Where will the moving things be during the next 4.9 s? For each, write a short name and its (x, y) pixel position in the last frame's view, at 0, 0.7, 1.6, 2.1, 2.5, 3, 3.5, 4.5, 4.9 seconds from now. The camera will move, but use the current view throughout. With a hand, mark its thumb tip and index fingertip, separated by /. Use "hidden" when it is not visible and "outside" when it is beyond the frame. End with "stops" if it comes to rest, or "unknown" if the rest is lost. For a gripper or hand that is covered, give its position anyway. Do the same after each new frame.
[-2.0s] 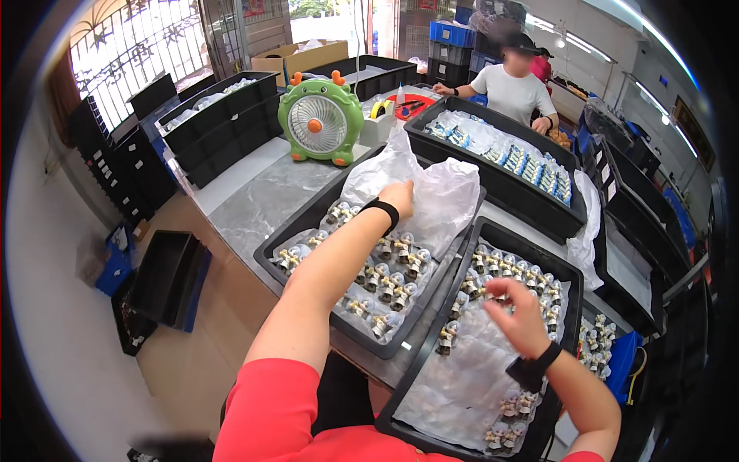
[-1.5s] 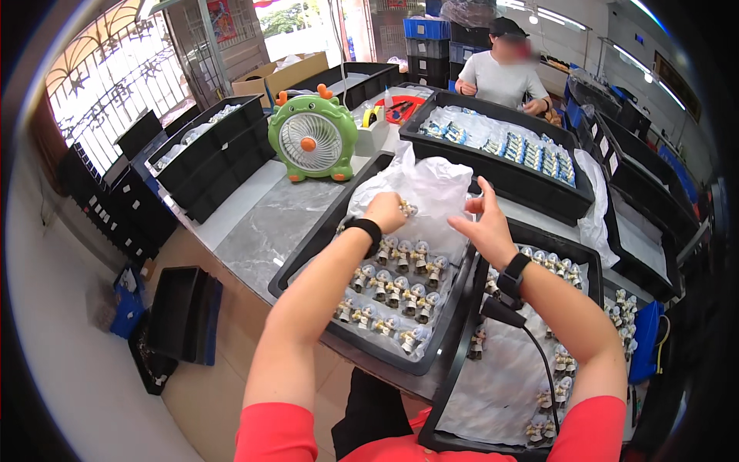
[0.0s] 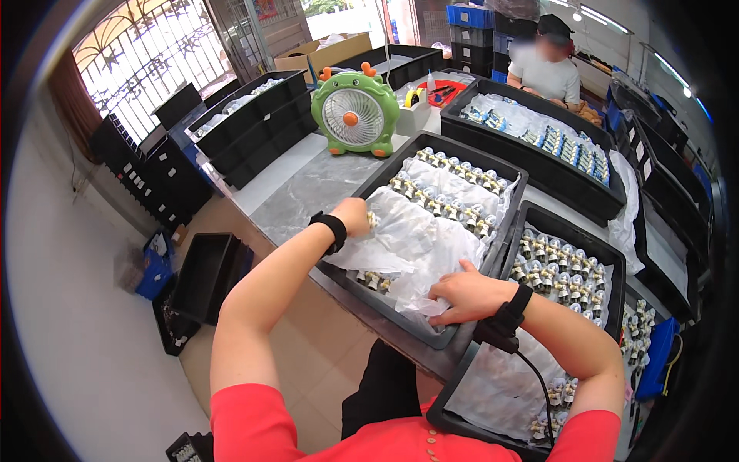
small white-haired figurine with gold trim: (371, 219) (380, 220) (377, 226) (379, 233) (367, 222) hidden hidden (372, 226) (365, 226)
white tissue liner sheet: (410, 248) (413, 249) (417, 242) (419, 252) (415, 250) (416, 247) (418, 254) (425, 253) (411, 258)
left hand: (359, 228)/(356, 226) (363, 223)/(362, 217) (363, 228)/(361, 219) (372, 239)/(375, 216) (367, 225)/(366, 219) (365, 213)/(365, 208) (364, 219)/(366, 213) (368, 231)/(371, 215) (349, 270)/(342, 266)
right hand: (434, 323)/(437, 302) (435, 325)/(445, 300) (445, 268)/(463, 276) (439, 309)/(439, 294) (441, 308)/(440, 296) (441, 308)/(440, 294) (434, 333)/(448, 320) (433, 334)/(434, 311) (430, 330)/(443, 327)

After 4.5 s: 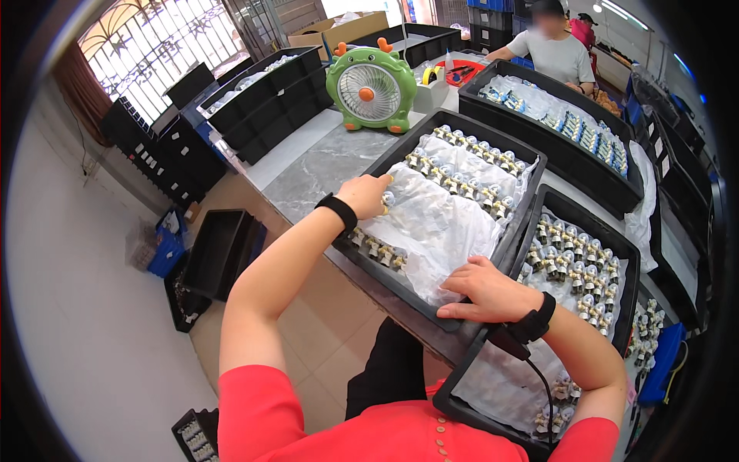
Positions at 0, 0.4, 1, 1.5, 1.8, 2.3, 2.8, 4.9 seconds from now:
white tissue liner sheet: (439, 231) (424, 237) (426, 239) (434, 240) stops
left hand: (382, 207)/(385, 191) (361, 247)/(354, 242) (386, 219)/(388, 206) (386, 217)/(394, 196) (387, 219)/(398, 195) (381, 203)/(385, 186) (377, 199)/(381, 189) (491, 347)/(510, 324)
right hand: (444, 315)/(446, 292) (441, 311)/(454, 309) (455, 317)/(451, 290) (504, 354)/(505, 325) (514, 347)/(516, 322) (522, 338)/(521, 317) (524, 330)/(523, 310) (513, 350)/(511, 326)

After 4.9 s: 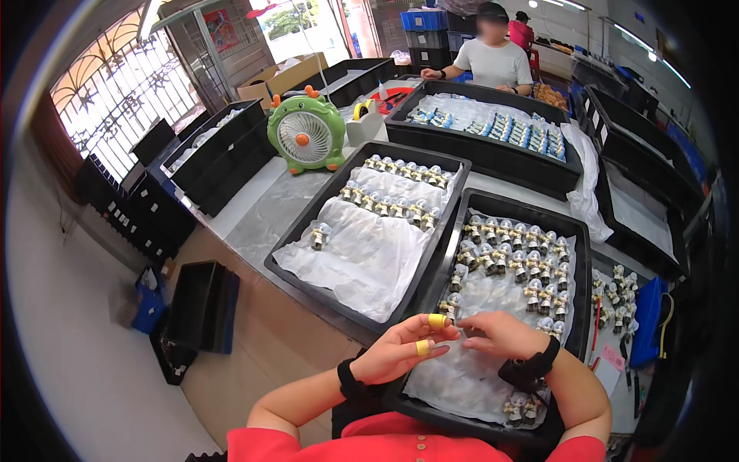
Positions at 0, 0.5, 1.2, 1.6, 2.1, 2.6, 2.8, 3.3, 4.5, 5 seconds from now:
white tissue liner sheet: (357, 255) (357, 255) (357, 255) (355, 255) (359, 253) (383, 245) (378, 239) (358, 250) stops
left hand: (429, 345)/(446, 321) (450, 374)/(467, 348) (399, 338)/(407, 322) (387, 312)/(387, 292) (401, 320)/(400, 297) (367, 247)/(374, 236) (362, 225)/(369, 214) (389, 303)/(392, 287) (354, 291)/(351, 251) (365, 284)/(367, 276)
right hand: (465, 347)/(461, 326) (470, 344)/(464, 323) (470, 343)/(464, 323) (471, 343)/(464, 322) (471, 345)/(464, 324) (472, 346)/(465, 323) (473, 346)/(465, 323) (474, 347)/(466, 324) (477, 347)/(469, 323) (473, 328)/(465, 316)

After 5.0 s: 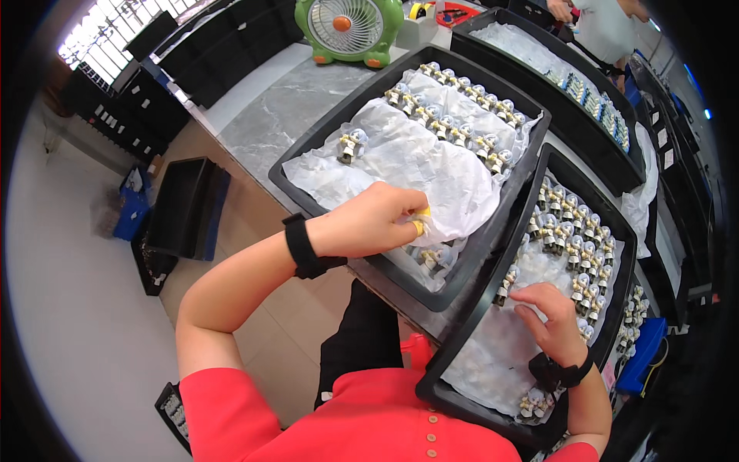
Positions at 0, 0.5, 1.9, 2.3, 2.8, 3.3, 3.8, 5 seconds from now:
small white-haired figurine with gold trim: (351, 143) (351, 143) (351, 143) (351, 143) (350, 147) (361, 155) (357, 153) (349, 154)
white tissue liner sheet: (416, 177) (402, 164) (404, 191) (404, 191) (410, 188) (410, 185) (410, 185) (421, 194)
left hand: (413, 229)/(416, 217) (393, 171)/(399, 167) (343, 205)/(349, 181) (340, 211)/(348, 178) (342, 147)/(361, 136) (358, 150)/(357, 133) (344, 158)/(359, 136) (401, 227)/(399, 194)
right hand: (520, 311)/(517, 296) (454, 267)/(450, 249) (450, 241)/(461, 244) (453, 229)/(451, 221) (435, 262)/(443, 256) (431, 263)/(440, 256) (432, 262)/(435, 252) (536, 338)/(543, 323)

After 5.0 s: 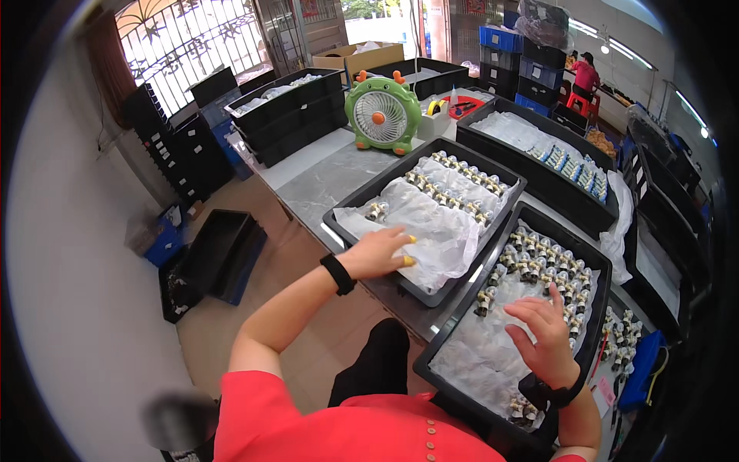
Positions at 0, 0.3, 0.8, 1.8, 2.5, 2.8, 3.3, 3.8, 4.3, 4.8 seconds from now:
small white-haired figurine with gold trim: (484, 301) (484, 301) (484, 301) (484, 301) (484, 301) (484, 301) (482, 299) (494, 295) (470, 314) (477, 319)
left hand: (410, 262)/(410, 242) (393, 257)/(384, 258) (363, 239)/(360, 239) (427, 251)/(436, 236) (484, 329)/(499, 319) (461, 326)/(477, 313) (469, 342)/(481, 337) (468, 327)/(471, 288) (472, 327)/(470, 282) (476, 336)/(478, 296)
right hand: (508, 329)/(509, 311) (516, 328)/(514, 320) (509, 332)/(505, 327) (514, 324)/(513, 316) unknown

